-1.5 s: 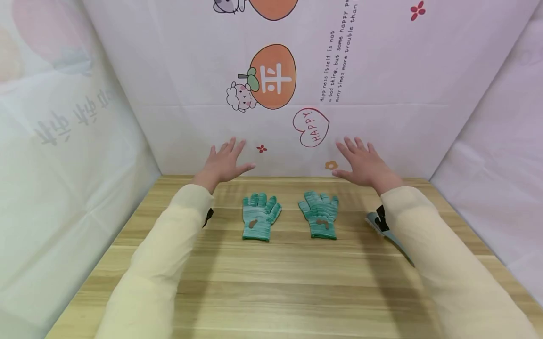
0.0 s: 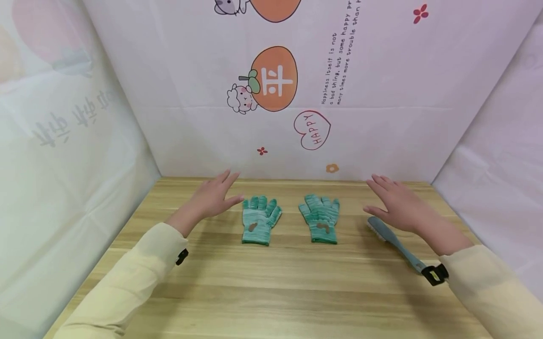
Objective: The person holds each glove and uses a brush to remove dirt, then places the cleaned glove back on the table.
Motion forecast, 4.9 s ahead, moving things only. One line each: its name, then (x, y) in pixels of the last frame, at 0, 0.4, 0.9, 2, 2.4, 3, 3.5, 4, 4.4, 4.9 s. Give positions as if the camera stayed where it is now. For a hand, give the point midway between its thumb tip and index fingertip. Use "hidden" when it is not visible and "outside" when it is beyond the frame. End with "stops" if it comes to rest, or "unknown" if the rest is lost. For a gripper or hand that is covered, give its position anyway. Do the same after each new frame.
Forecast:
left hand: (247, 185) (241, 193) (242, 202) (247, 213) (248, 216) (248, 219) (252, 220) stops
right hand: (371, 195) (380, 205) (388, 218) (401, 243) (399, 247) stops

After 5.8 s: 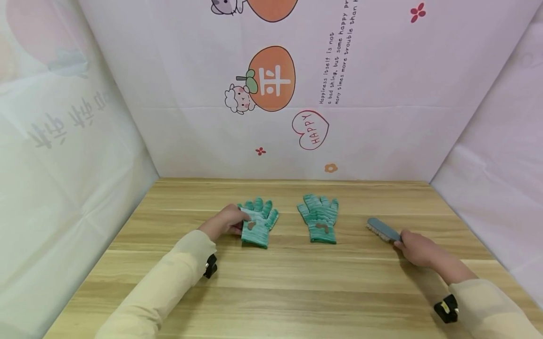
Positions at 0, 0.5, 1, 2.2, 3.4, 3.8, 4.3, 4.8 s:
green knit glove: (256, 222) (255, 222) (252, 220) (257, 215) (273, 224) (275, 227) stops
gray-blue cleaning brush: (399, 239) (399, 238) (399, 226) (372, 215) (324, 215) (304, 223) (297, 228) (298, 231)
small brown dirt clump: (251, 225) (250, 223) (246, 220) (251, 214) (267, 223) (269, 225) (266, 227) (265, 230)
left hand: (254, 220) (252, 215) (250, 214) (254, 207) (272, 215) stops
right hand: (404, 243) (404, 240) (403, 232) (378, 220) (328, 224) (310, 229) (301, 233) (303, 236)

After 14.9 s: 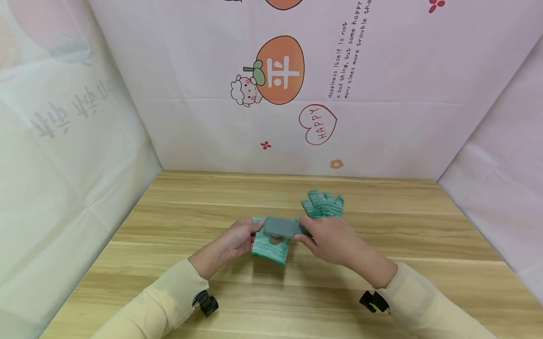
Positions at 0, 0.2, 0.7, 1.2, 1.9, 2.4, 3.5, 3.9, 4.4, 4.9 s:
green knit glove: (271, 239) (271, 239) (271, 238) (271, 237) (267, 235) (266, 235) (266, 236) (269, 239) (264, 236) (259, 232)
gray-blue cleaning brush: (302, 230) (304, 230) (310, 230) (300, 228) (301, 233) (301, 231) (299, 233) (290, 229) (296, 232) (299, 233)
left hand: (272, 225) (272, 226) (270, 225) (269, 225) (265, 222) (264, 223) (264, 223) (264, 227) (263, 223) (257, 220)

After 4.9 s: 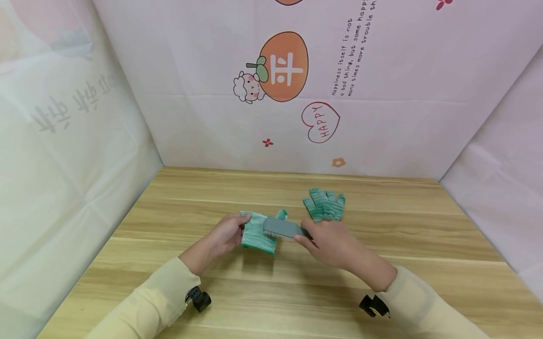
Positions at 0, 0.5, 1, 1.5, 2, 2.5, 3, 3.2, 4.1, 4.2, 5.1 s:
green knit glove: (260, 231) (257, 229) (258, 229) (257, 229) (256, 229) (258, 229) (260, 227) (260, 226) (255, 213) (255, 210) (263, 197)
gray-blue cleaning brush: (301, 232) (302, 233) (306, 234) (309, 236) (310, 238) (313, 232) (319, 229) (323, 229) (340, 226) (342, 226) (351, 227)
left hand: (259, 218) (256, 217) (256, 217) (255, 216) (254, 216) (255, 217) (258, 214) (258, 214) (253, 203) (252, 200) (261, 186)
right hand: (306, 238) (307, 240) (310, 240) (314, 242) (315, 243) (318, 240) (325, 238) (328, 236) (346, 235) (348, 234) (357, 236)

